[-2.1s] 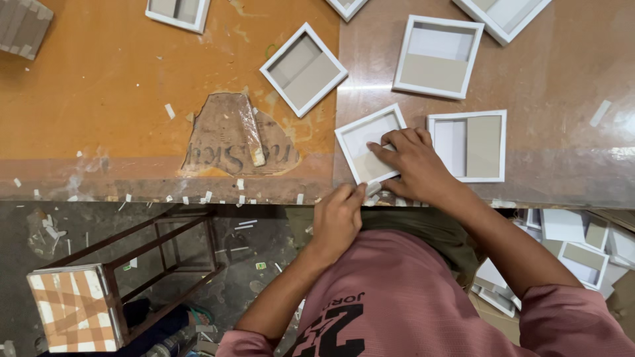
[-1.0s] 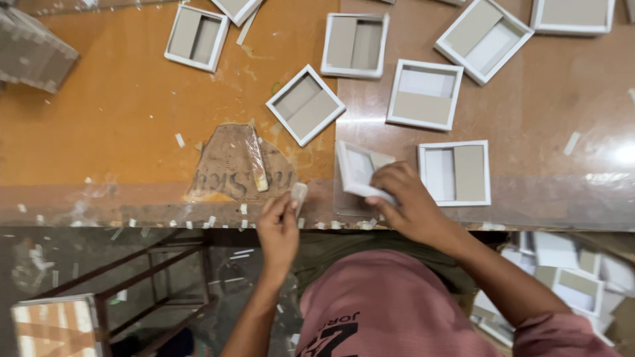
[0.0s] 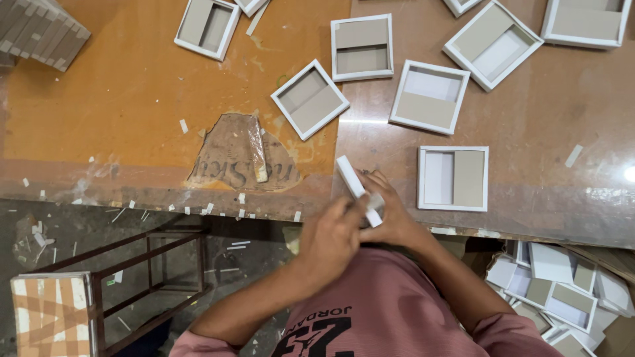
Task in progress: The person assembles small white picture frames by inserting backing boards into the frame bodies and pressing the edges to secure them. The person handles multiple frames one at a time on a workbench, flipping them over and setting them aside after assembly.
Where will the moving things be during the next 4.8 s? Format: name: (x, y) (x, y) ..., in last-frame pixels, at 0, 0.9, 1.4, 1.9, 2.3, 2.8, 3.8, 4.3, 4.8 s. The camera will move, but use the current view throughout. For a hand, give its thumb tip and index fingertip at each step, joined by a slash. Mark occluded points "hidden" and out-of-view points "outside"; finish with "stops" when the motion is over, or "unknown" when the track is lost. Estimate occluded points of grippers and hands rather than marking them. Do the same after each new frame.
white square frame with cardboard backing: (359, 191) (356, 174) (363, 171) (360, 180) (349, 187) (364, 177) (370, 168) (374, 147) (368, 157)
small flat translucent pressing stick: (369, 203) (348, 188) (383, 194) (351, 165) (346, 181) (338, 114) (335, 122) hidden hidden
left hand: (355, 216)/(365, 192) (340, 199)/(342, 177) (361, 206)/(380, 182) (351, 181)/(354, 151) (349, 196)/(349, 160) (334, 130)/(338, 112) (327, 139)/(334, 123) (371, 181)/(377, 161) (391, 161)/(398, 148)
right hand: (349, 237)/(349, 168) (366, 208)/(359, 178) (368, 198)/(370, 184) (366, 205)/(356, 190) (360, 208)/(358, 198) (377, 213)/(367, 196) (403, 174)/(387, 174) (381, 184)/(396, 157) (384, 190)/(409, 170)

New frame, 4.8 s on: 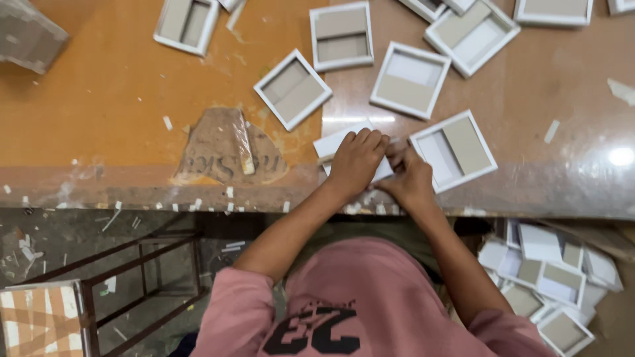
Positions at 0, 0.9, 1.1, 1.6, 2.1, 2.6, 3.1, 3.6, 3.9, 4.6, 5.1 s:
white square frame with cardboard backing: (352, 154) (485, 256) (571, 314) (568, 260) (567, 309) (575, 294) (509, 266) (411, 228) (408, 214) (388, 182) (398, 188)
small flat translucent pressing stick: hidden (293, 190) (328, 178) (337, 188) (327, 177) (314, 161) (436, 293) (340, 217) (358, 225) (359, 181) (343, 173)
left hand: (375, 156)/(380, 143) (287, 195)/(287, 180) (321, 184)/(325, 170) (340, 180)/(339, 169) (368, 171)/(360, 156) (373, 205)/(342, 172) (472, 296)/(471, 231) (376, 209)/(374, 187) (396, 258)/(381, 179) (378, 199)/(384, 158) (370, 187)/(351, 158)
right hand: (370, 186)/(393, 164) (465, 289)/(501, 227) (522, 312)/(606, 295) (511, 239)/(526, 233) (547, 313)/(587, 318) (578, 311)/(592, 316) (530, 285)/(550, 242) (431, 268)/(489, 212) (439, 244)/(456, 194) (392, 230)/(436, 185) (395, 210)/(399, 193)

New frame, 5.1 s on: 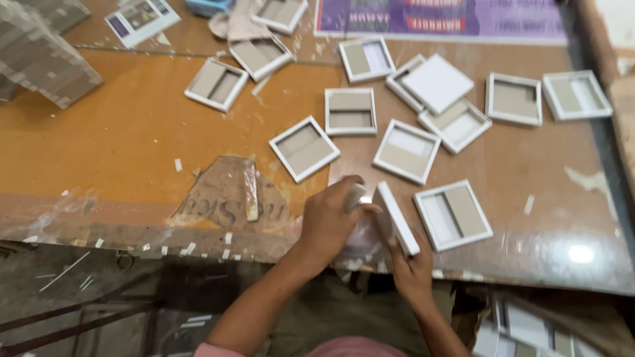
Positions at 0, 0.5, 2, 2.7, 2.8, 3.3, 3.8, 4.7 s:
white square frame with cardboard backing: (395, 220) (367, 213) (348, 222) (365, 213) (361, 213) (355, 226) (358, 215) (348, 193)
small flat translucent pressing stick: (353, 197) (390, 238) (368, 221) (363, 243) (357, 234) (370, 246) (356, 204) hidden
left hand: (375, 209)/(360, 186) (363, 254)/(386, 227) (353, 238)/(365, 212) (351, 255)/(362, 232) (351, 241)/(357, 216) (348, 258)/(368, 238) (339, 213)/(349, 210) (326, 184)/(331, 175)
right hand: (392, 242)/(395, 229) (387, 245)/(370, 219) (379, 245)/(351, 233) (376, 251)/(361, 221) (383, 245)/(362, 216) (363, 264)/(353, 241) (361, 255)/(357, 237) (336, 235)/(381, 196)

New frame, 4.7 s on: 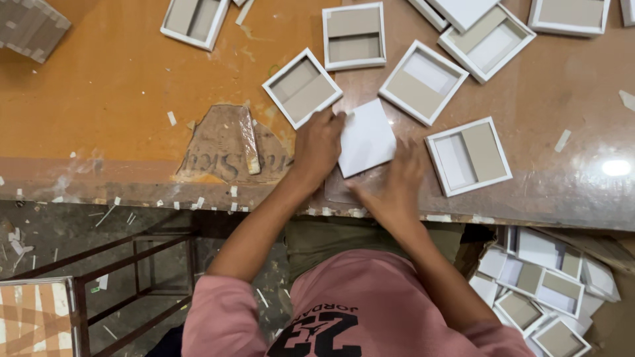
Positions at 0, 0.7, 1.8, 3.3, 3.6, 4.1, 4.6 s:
white square frame with cardboard backing: (362, 138) (358, 162) (537, 315) hidden hidden hidden hidden
white square frame with cardboard backing: (468, 157) (468, 157) (465, 155) (395, 162) stops
small flat translucent pressing stick: hidden hidden (380, 164) (345, 141) (343, 212) hidden hidden
left hand: (337, 127)/(343, 116) (351, 134)/(355, 127) (367, 167)/(377, 156) (365, 137)/(376, 127) (366, 214)/(378, 206) (355, 172)/(368, 159) (361, 171)/(376, 158)
right hand: (349, 183)/(401, 140) (352, 203)/(390, 147) (422, 195)/(422, 178) (384, 198)/(378, 182) (384, 199)/(379, 184) (390, 201)/(385, 190) (388, 199)/(387, 189)

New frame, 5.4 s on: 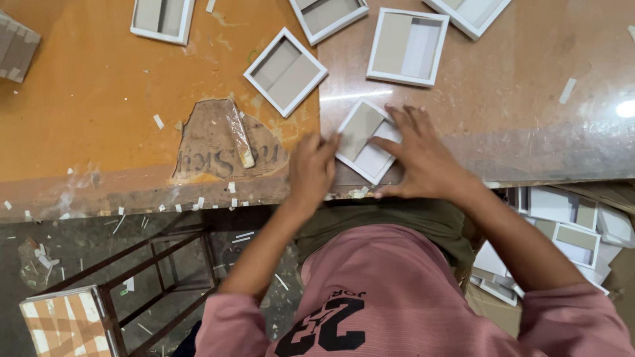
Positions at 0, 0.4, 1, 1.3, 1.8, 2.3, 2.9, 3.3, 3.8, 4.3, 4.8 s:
white square frame with cardboard backing: (369, 142) (368, 144) (368, 149) (368, 151) (364, 146) (361, 147) (363, 149) (352, 146) (348, 157) stops
left hand: (333, 149)/(342, 134) (341, 158)/(356, 147) (339, 173)/(346, 171) (346, 113)/(344, 105) (385, 141)/(386, 132) (380, 138)/(383, 128) (360, 185)/(373, 174) (307, 163)/(306, 136) (312, 143)/(317, 113) (342, 187)/(356, 162) (305, 131)/(311, 125)
right hand: (380, 195)/(376, 140) (373, 187)/(393, 155) (388, 192)/(393, 146) (381, 191)/(391, 128) (379, 191)/(396, 122) (381, 189)/(398, 114) (382, 193)/(379, 138) (363, 172)/(356, 160) (372, 183)/(357, 166) (377, 182)/(352, 169) (354, 194)/(354, 152)

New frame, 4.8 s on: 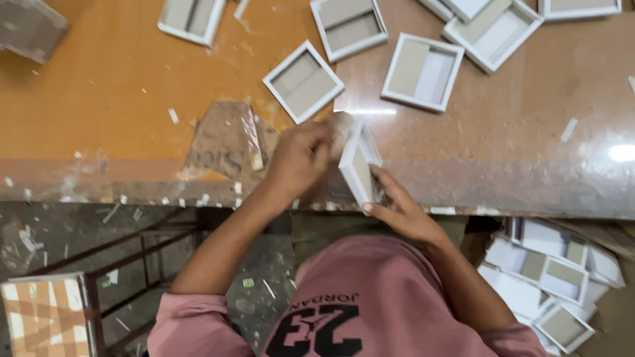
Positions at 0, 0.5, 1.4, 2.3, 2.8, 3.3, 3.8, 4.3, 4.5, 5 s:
white square frame with cardboard backing: (360, 164) (374, 173) (376, 155) (402, 169) (403, 164) (392, 162) (541, 254) hidden hidden hidden
white square frame with gray cardboard interior: (304, 81) (304, 81) (304, 81) (304, 81) (304, 81) (304, 81) (304, 81) (303, 89) (322, 113) (391, 168)
small flat translucent pressing stick: hidden hidden (398, 179) (379, 131) (366, 152) (354, 173) (342, 194) (321, 195) (313, 210) (413, 187)
left hand: (327, 135)/(333, 130) (372, 204)/(385, 177) (375, 193)/(400, 169) (400, 134)/(407, 127) (383, 168)/(387, 157) (404, 201)/(412, 197) (352, 197)/(358, 190) (341, 192)/(339, 182) (321, 205)/(318, 195) (386, 198)/(409, 177)
right hand: (365, 201)/(367, 161) (406, 199)/(373, 159) (378, 194)/(373, 177) (388, 210)/(435, 156) (392, 210)/(439, 155) (386, 195)/(434, 154) (502, 284)/(599, 265) (305, 154)/(303, 102) (300, 147)/(303, 111) (409, 212)/(393, 172)

